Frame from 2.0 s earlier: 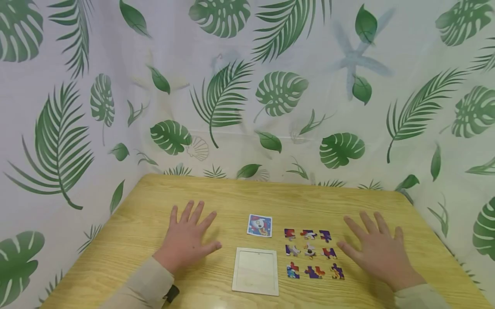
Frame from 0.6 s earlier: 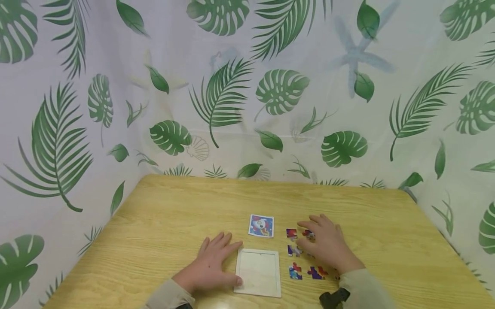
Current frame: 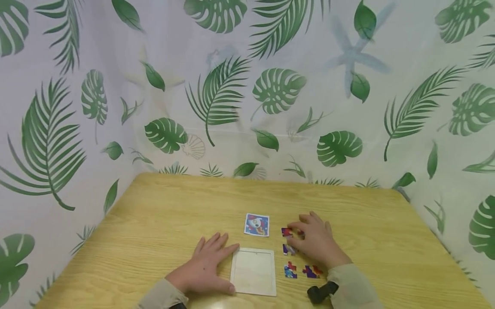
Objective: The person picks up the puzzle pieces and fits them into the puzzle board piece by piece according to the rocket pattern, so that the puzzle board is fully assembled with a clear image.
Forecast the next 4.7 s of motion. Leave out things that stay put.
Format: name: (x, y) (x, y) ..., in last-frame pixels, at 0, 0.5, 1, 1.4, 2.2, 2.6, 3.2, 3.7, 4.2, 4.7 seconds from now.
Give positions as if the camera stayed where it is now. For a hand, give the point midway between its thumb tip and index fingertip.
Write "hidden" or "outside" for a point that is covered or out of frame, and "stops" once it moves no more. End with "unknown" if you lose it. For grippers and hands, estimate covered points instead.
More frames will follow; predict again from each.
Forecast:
red corner puzzle piece: (287, 232) (287, 232) (287, 233) (286, 233) (280, 236) (261, 248) (243, 256) stops
right hand: (292, 225) (291, 224) (291, 227) (290, 227) (284, 232) (266, 242) (251, 249) (249, 249) (249, 249) (260, 238)

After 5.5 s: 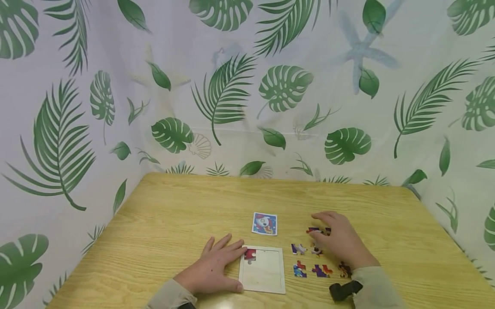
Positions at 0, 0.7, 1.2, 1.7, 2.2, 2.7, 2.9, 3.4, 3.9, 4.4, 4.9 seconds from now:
red, white and purple edge puzzle piece: (314, 230) (314, 230) (314, 232) (314, 232) (314, 232) (307, 230) (302, 231) (280, 242) (263, 254) stops
right hand: (313, 217) (319, 223) (319, 224) (319, 225) (317, 225) (311, 224) (307, 226) (287, 236) (270, 248) stops

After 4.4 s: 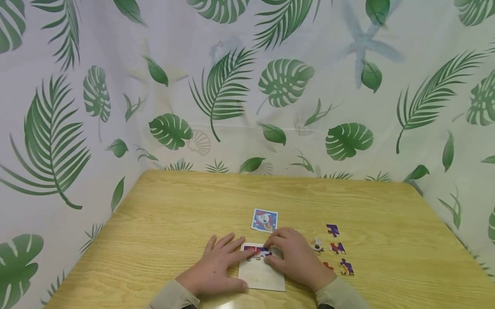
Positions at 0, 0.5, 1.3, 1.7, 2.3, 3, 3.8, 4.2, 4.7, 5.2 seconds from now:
purple corner puzzle piece: (333, 230) (333, 230) (333, 230) (333, 230) (333, 230) (333, 232) (322, 235) (298, 242) (275, 253) (273, 252)
right hand: (271, 246) (271, 245) (271, 245) (285, 235) (331, 222) (335, 224) (323, 228) (303, 234) (282, 245) (280, 247)

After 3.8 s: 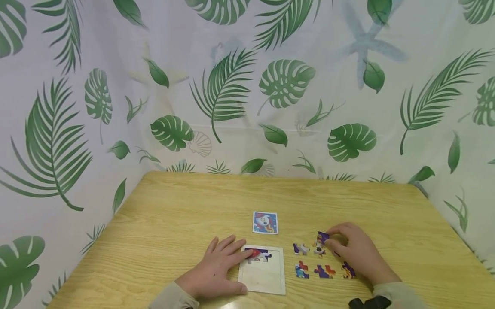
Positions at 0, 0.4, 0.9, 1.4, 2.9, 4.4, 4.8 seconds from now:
purple corner puzzle piece: (323, 238) (300, 245) (276, 256) stops
white and purple edge puzzle piece: (301, 249) (301, 249) hidden hidden (301, 249) (258, 262) (251, 263)
right hand: (325, 230) (304, 236) (283, 247) (281, 250) (304, 240) (267, 255) (260, 255)

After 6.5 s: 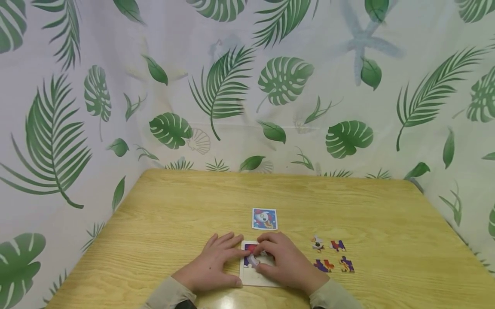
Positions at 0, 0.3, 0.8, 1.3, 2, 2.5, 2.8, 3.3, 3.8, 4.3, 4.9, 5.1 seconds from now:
white puzzle piece with dark spot: (318, 244) (318, 244) (317, 243) (317, 242) (317, 242) (313, 242) (304, 242) (268, 260) (263, 262) stops
right hand: (262, 252) (269, 245) (302, 228) (319, 233) (319, 233) (315, 233) (306, 235) (276, 251) (271, 254) stops

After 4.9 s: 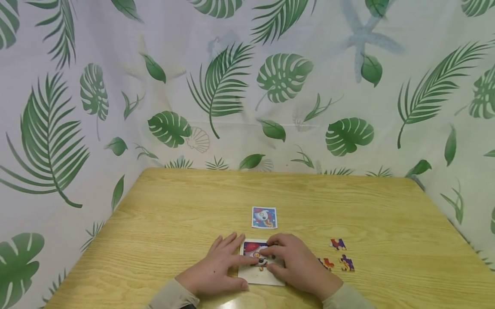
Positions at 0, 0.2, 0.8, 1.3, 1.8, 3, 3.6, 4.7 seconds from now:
red and purple edge puzzle piece: (337, 244) (337, 244) (337, 244) (337, 244) hidden (337, 243) (337, 242) (321, 241)
right hand: (269, 250) (269, 251) (270, 250) (274, 247) (300, 234) (336, 233) (336, 234) (322, 235)

